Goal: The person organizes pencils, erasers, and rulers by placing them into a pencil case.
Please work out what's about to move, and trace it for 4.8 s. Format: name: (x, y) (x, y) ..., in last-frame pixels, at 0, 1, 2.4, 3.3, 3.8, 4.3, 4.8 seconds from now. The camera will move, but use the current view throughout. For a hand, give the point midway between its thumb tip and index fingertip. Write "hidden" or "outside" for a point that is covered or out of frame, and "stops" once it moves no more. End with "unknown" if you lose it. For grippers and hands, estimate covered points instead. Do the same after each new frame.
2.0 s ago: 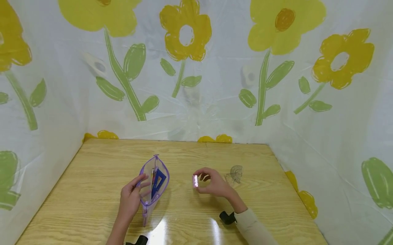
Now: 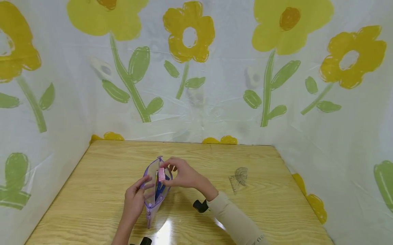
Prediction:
pink eraser: (161, 175) (158, 191) stops
clear protractor: (241, 176) (241, 176) (241, 176) (241, 176) (240, 173) (234, 170) (232, 171)
right hand: (159, 176) (178, 174) (231, 178) (247, 174) (241, 171) (237, 171) (235, 173)

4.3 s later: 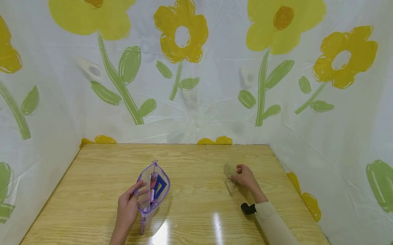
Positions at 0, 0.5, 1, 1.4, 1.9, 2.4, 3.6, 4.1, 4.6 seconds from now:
clear protractor: (230, 171) (228, 172) (227, 173) (226, 172) (226, 172) (228, 168) (211, 178) (192, 177) (181, 172)
right hand: (233, 172) (231, 174) (229, 175) (228, 175) (230, 173) (230, 169) (209, 175) (192, 176) (178, 172)

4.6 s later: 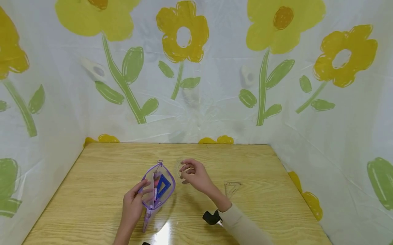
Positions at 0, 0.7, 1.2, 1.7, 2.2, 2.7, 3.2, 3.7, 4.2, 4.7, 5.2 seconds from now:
clear protractor: (182, 169) (167, 175) (161, 181) (162, 186) hidden hidden hidden hidden hidden hidden hidden
right hand: (179, 169) (167, 173) (160, 176) (166, 176) (177, 181) (200, 181) (223, 179) (227, 183) (229, 188) (232, 192) (232, 193)

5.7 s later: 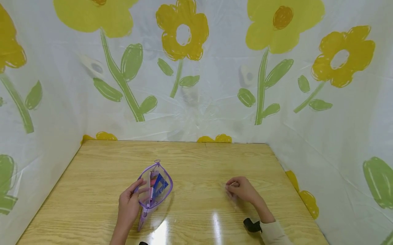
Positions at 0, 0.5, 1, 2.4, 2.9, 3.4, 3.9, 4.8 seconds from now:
clear triangle ruler: (230, 193) (224, 191) (218, 191) (195, 183) (179, 177) (162, 176) (154, 186) hidden
right hand: (225, 188) (219, 185) (212, 187) (188, 178) (174, 171) (159, 171) (156, 178) (185, 175)

